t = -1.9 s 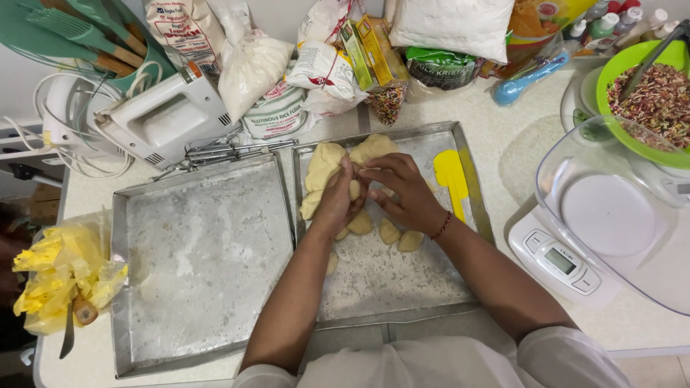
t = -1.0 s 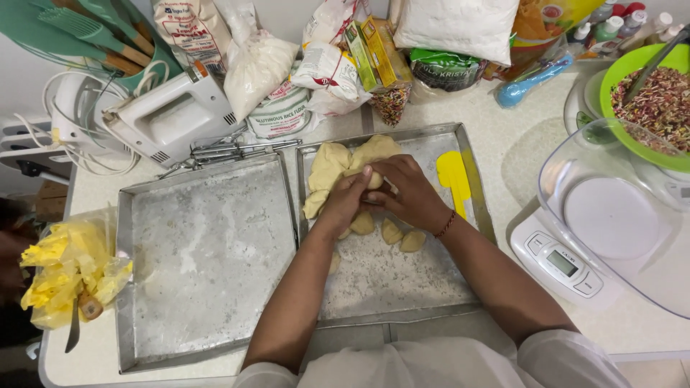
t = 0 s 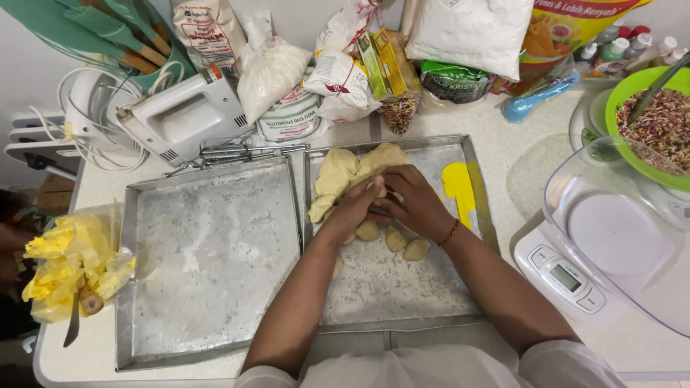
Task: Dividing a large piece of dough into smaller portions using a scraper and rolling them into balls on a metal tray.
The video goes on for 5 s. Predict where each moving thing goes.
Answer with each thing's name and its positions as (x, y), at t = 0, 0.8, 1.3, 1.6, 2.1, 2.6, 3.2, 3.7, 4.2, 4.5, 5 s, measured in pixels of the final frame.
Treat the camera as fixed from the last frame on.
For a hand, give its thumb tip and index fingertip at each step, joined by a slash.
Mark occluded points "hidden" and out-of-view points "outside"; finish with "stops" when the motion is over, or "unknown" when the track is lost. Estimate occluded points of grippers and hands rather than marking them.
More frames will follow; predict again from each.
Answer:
left hand: (382, 174)/(389, 173) (381, 173)/(385, 174) (382, 178)/(394, 189) (386, 181)/(397, 182) (382, 175)/(393, 190) (383, 175)/(394, 187) (369, 172)/(389, 180) (375, 172)/(393, 178) (377, 176)/(391, 180) (368, 171)/(384, 179) (359, 169)/(372, 180)
right hand: (377, 200)/(379, 180) (371, 207)/(373, 174) (375, 205)/(378, 177) (375, 204)/(380, 167) (374, 202)/(377, 167) (376, 202)/(380, 169) (377, 199)/(379, 175) (385, 190)/(388, 168) (382, 195)/(381, 175) (374, 204)/(379, 170) (371, 205)/(377, 166)

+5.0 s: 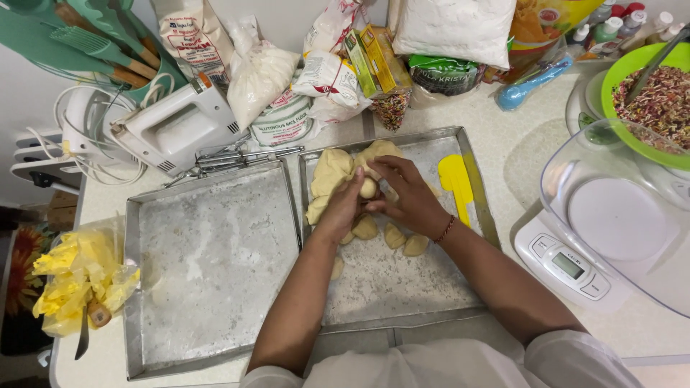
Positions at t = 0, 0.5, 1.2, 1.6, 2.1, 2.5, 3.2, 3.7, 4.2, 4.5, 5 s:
small pale dough ball: (368, 189) (369, 192) (373, 186) (362, 199) (361, 202) (362, 201) (365, 198) (359, 201) hidden hidden hidden
left hand: (351, 168)/(367, 178) (355, 163)/(379, 182) (363, 169)/(392, 177) (325, 163)/(377, 163) (309, 161)/(369, 150) (297, 168)/(359, 146) (304, 160)/(366, 148) (296, 169)/(363, 148) (295, 171)/(358, 147) (322, 169)/(380, 161) (330, 170)/(386, 164)
right hand: (365, 204)/(368, 164) (371, 196)/(370, 169) (369, 198)/(369, 169) (367, 199)/(359, 172) (354, 221)/(350, 176) (346, 240)/(331, 220) (358, 211)/(352, 171) (352, 213)/(347, 185) (355, 222)/(345, 201) (350, 226)/(341, 196) (350, 217)/(342, 185)

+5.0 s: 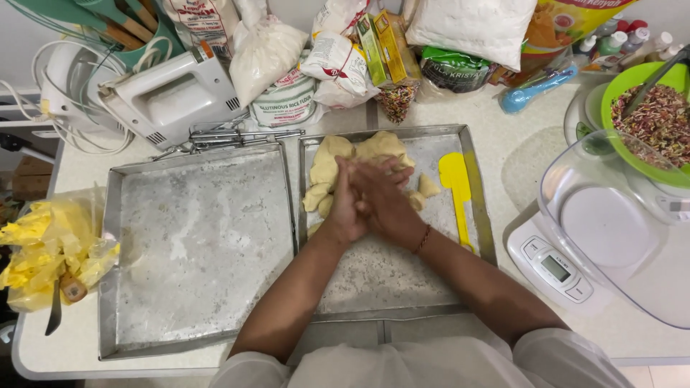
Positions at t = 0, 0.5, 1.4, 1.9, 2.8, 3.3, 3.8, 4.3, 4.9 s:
small pale dough ball: hidden hidden (362, 195) (363, 196) (384, 176) (379, 178) (377, 187) (375, 198) hidden
left hand: (335, 155)/(391, 155) (335, 155)/(395, 156) (330, 145)/(384, 154) (337, 149)/(376, 157) (385, 168)/(392, 160) (348, 145)/(392, 155) (360, 151)/(407, 160) (341, 145)/(392, 152) (339, 141)/(399, 144)
right hand: (352, 205)/(346, 172) (358, 196)/(356, 165) (354, 209)/(354, 169) (356, 204)/(355, 182) (381, 184)/(380, 159) (377, 186)/(382, 164) (374, 200)/(370, 153) (360, 199)/(357, 163) (367, 183)/(361, 146)

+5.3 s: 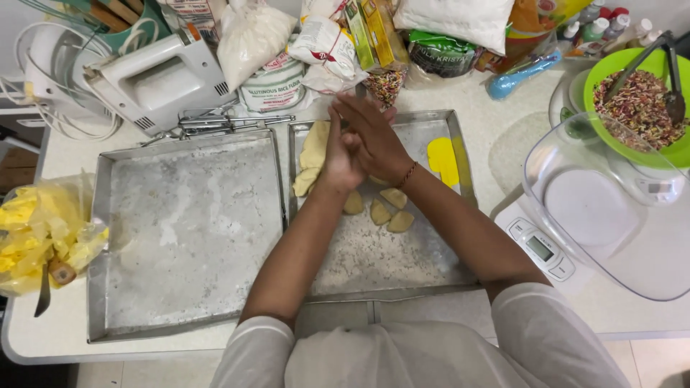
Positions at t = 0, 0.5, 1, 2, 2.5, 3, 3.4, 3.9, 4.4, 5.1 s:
small pale dough ball: hidden hidden hidden (352, 166) (357, 166) (361, 166) (348, 178) hidden hidden (348, 180)
left hand: (333, 91)/(377, 94) (326, 115)/(373, 114) (343, 131)/(379, 132) (303, 123)/(355, 128) (330, 137)/(380, 136) (309, 129)/(366, 119) (302, 134)/(360, 118) (304, 134)/(357, 118) (325, 134)/(373, 125) (298, 133)/(351, 117)
right hand: (342, 136)/(333, 106) (339, 155)/(335, 122) (367, 135)/(343, 102) (343, 169)/(336, 135) (358, 164)/(357, 127) (353, 173)/(350, 138) (343, 184)/(337, 156) (333, 191)/(319, 166) (340, 187)/(329, 157) (344, 189)/(331, 162)

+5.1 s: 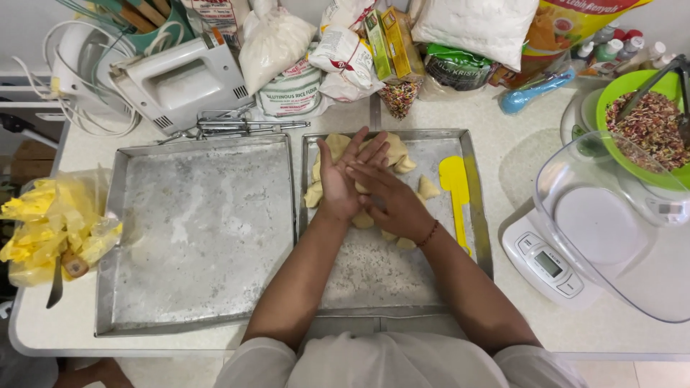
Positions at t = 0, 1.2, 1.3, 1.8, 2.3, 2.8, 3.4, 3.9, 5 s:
small pale dough ball: (362, 188) (362, 182) (368, 175) (366, 177) hidden hidden (359, 185) (359, 173) hidden
right hand: (358, 197)/(347, 170) (362, 193)/(354, 167) (364, 181)/(362, 152) (360, 187)/(358, 160) (353, 198)/(337, 179) (356, 192)/(343, 170) (351, 201)/(351, 159) (365, 184)/(367, 152) (343, 212)/(338, 179)

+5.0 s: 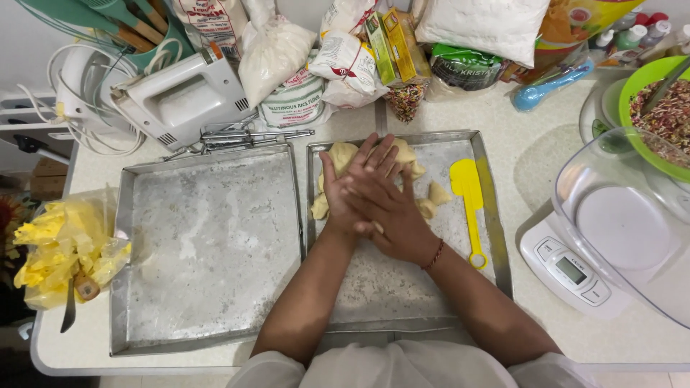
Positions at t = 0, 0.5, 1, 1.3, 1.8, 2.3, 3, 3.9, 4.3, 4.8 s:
small pale dough ball: hidden (377, 192) (376, 183) (375, 178) (376, 177) (379, 179) hidden (382, 185) stops
left hand: (317, 151)/(378, 132) (326, 150)/(389, 139) (326, 153)/(384, 137) (326, 154)/(384, 140) (330, 149)/(384, 142) (327, 148)/(386, 137) (341, 153)/(399, 143) (348, 144)/(391, 143) (330, 148)/(380, 136) (327, 149)/(378, 137)
right hand: (349, 228)/(342, 192) (376, 201)/(374, 172) (347, 232)/(342, 189) (369, 196)/(377, 156) (367, 199)/(376, 155) (370, 194)/(379, 154) (366, 205)/(354, 179) (373, 187)/(376, 154) (378, 187)/(378, 161) (375, 192)/(376, 168)

